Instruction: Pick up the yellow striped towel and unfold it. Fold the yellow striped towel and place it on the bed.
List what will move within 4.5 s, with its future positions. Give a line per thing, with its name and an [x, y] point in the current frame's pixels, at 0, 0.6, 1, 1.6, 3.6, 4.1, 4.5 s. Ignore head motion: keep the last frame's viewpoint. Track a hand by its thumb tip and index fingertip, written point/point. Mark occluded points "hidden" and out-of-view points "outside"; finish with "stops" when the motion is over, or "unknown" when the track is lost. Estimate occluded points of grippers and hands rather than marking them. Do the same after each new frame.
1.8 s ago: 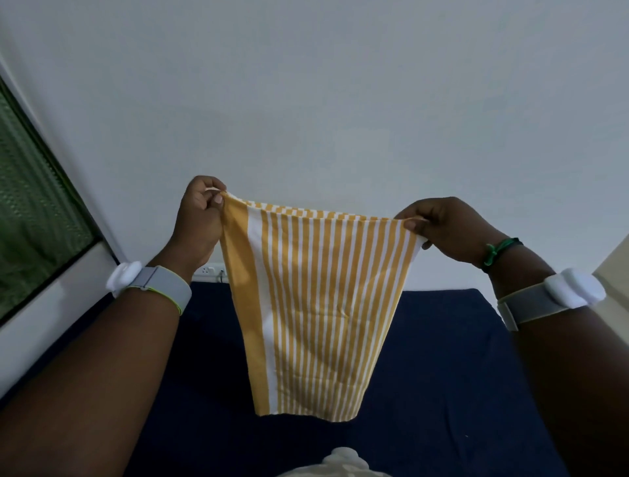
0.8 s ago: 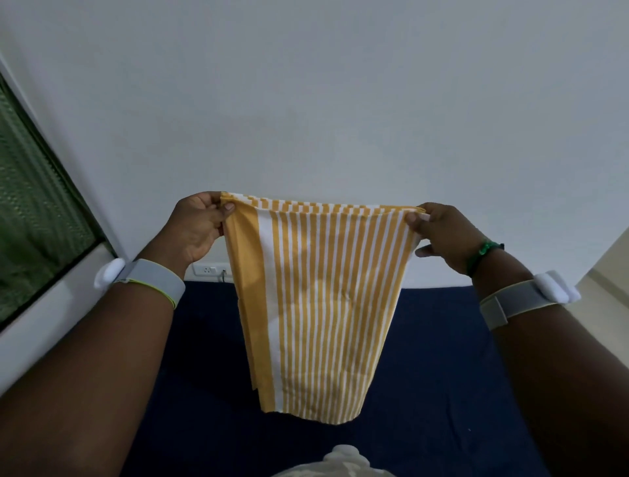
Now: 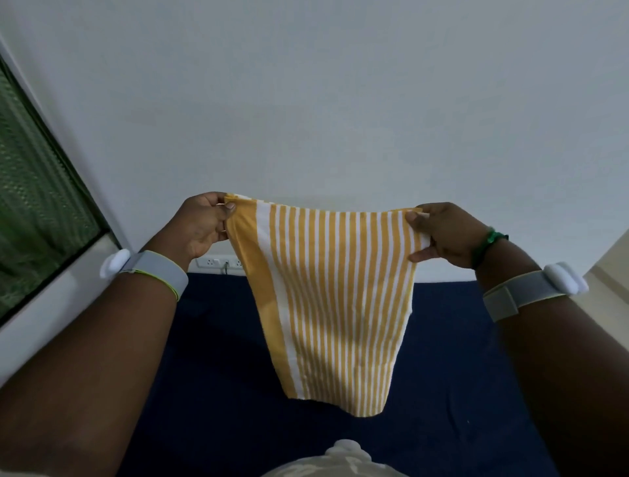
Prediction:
yellow striped towel: [332, 300] [330, 304] [325, 301] [332, 300] [323, 252] [323, 217] [320, 306]
left hand: [236, 207]/[240, 202] [243, 207]/[248, 204] [248, 218]/[253, 217] [246, 216]/[252, 213] [267, 178]/[269, 175] [268, 183]/[270, 176] [267, 337]/[271, 330]
right hand: [405, 215]/[400, 221] [415, 215]/[409, 217] [406, 223]/[410, 234] [408, 227]/[406, 236] [383, 194]/[401, 192] [387, 182]/[386, 189] [393, 326]/[394, 334]

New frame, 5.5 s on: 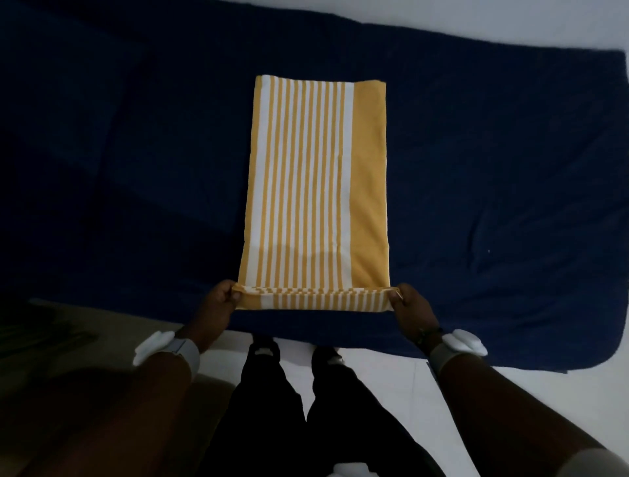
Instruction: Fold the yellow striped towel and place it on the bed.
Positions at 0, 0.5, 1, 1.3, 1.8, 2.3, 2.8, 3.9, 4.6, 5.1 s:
yellow striped towel: [317, 202] [314, 226] [315, 205] [315, 205] [316, 203] [316, 204] [317, 201] [318, 192] stops
left hand: [237, 296]/[245, 296] [233, 310]/[239, 314] [247, 232]/[248, 231] [250, 242]/[249, 248] [255, 253]/[251, 242] [285, 302]/[289, 267] [255, 281]/[261, 267] [257, 199]/[257, 193] [255, 210]/[250, 207] [258, 216]/[245, 203]
right hand: [391, 294]/[394, 303] [377, 316]/[379, 326] [381, 244]/[380, 248] [375, 260]/[376, 268] [366, 270]/[379, 260] [331, 308]/[340, 275] [370, 291]/[372, 276] [387, 219]/[388, 222] [375, 221]/[381, 226] [377, 226]/[388, 227]

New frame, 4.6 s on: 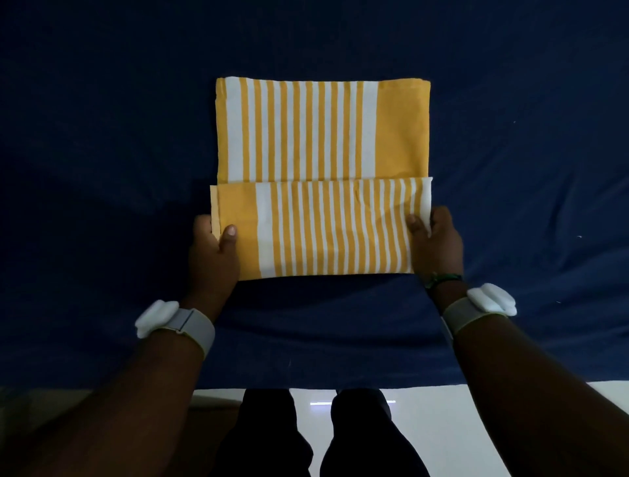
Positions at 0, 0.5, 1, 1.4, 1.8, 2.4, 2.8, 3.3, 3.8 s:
yellow striped towel: [322, 178] [324, 179] [323, 180] [323, 181] [321, 201] [317, 243] [317, 227] stops
left hand: [230, 225]/[223, 219] [237, 232]/[214, 214] [297, 272]/[279, 223] [239, 270]/[246, 243] [237, 276]/[235, 265] [215, 231]/[202, 222] [226, 192]/[211, 188] [226, 202]/[201, 185] [301, 236]/[284, 195]
right hand: [415, 217]/[422, 223] [419, 225]/[435, 223] [345, 281]/[370, 224] [400, 266]/[405, 233] [419, 281]/[413, 263] [428, 235]/[430, 228] [416, 192]/[421, 203] [412, 193]/[429, 189] [313, 246]/[328, 198]

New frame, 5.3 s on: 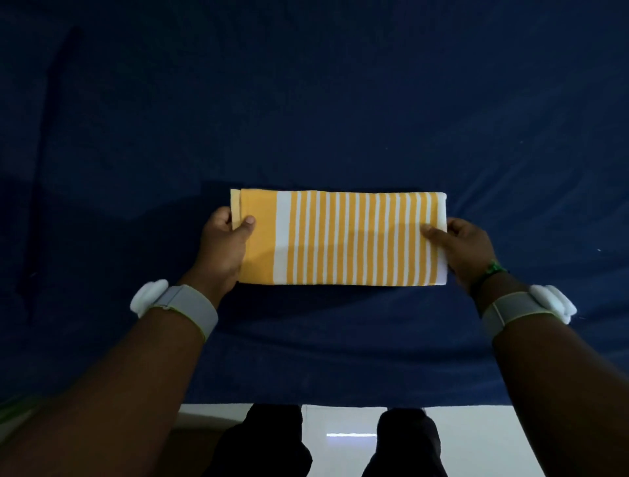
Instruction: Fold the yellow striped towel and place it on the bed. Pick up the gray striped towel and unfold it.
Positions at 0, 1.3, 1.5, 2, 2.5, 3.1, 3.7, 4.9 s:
yellow striped towel: [340, 238] outside outside outside outside outside outside hidden
left hand: [250, 213]/[249, 206] outside outside [612, 207]/[585, 204] outside/[628, 236] [608, 265]/[588, 233] [490, 352]/[482, 310] outside
right hand: [421, 226]/[426, 225] outside outside outside outside outside [531, 374]/[534, 346] outside

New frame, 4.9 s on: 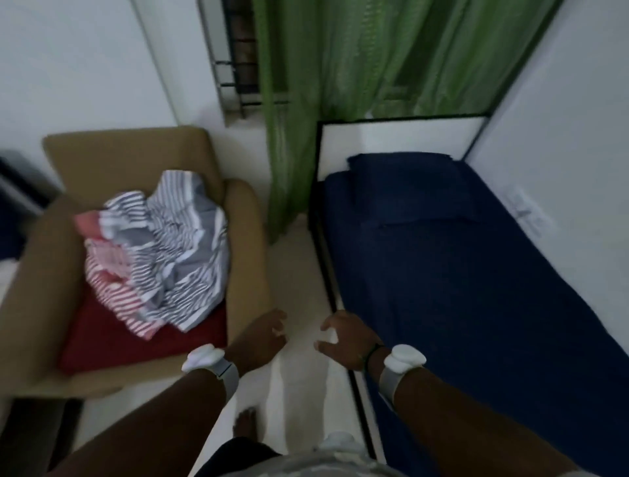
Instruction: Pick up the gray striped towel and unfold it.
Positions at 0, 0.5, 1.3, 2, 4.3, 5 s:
gray striped towel: [177, 251] [177, 251] [177, 251] [188, 238] [154, 115] [298, 189]
left hand: [279, 337]/[280, 319] [106, 364]/[106, 357] [123, 300]/[123, 295] [131, 313]/[136, 310] unknown
right hand: [309, 343]/[318, 329] [166, 339]/[176, 338] [166, 273]/[169, 278] [150, 283]/[161, 288] [107, 140]/[133, 112] [303, 155]/[335, 145]

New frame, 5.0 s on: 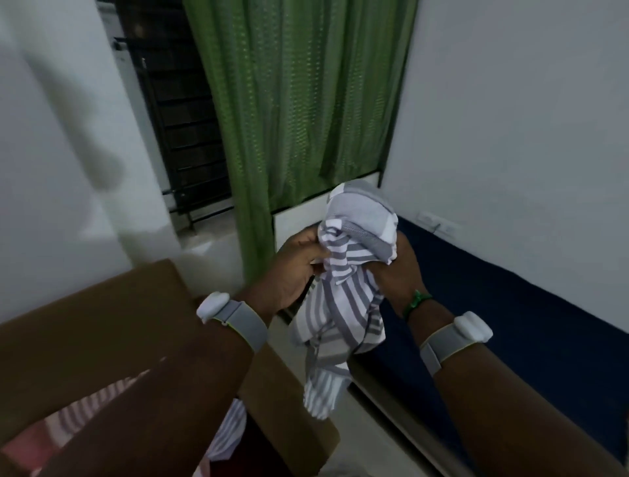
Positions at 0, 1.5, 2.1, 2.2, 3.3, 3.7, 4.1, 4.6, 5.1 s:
gray striped towel: [349, 280] [537, 215] [513, 256] [518, 253] [536, 248] [535, 254] [536, 251] [538, 245] [535, 245]
left hand: [334, 253]/[351, 237] [520, 214]/[521, 213] [520, 232]/[517, 234] [536, 231]/[534, 232] [537, 201]/[534, 205] [547, 215]/[560, 209] [543, 205]/[538, 211] [524, 189]/[517, 184] [526, 193]/[535, 189]
right hand: [374, 252]/[383, 234] [542, 239]/[580, 231] [540, 261]/[559, 252] [536, 253]/[553, 239] [566, 230]/[571, 239] [548, 224]/[545, 228] [553, 238]/[562, 241] [588, 227]/[584, 234] [577, 220]/[574, 222]

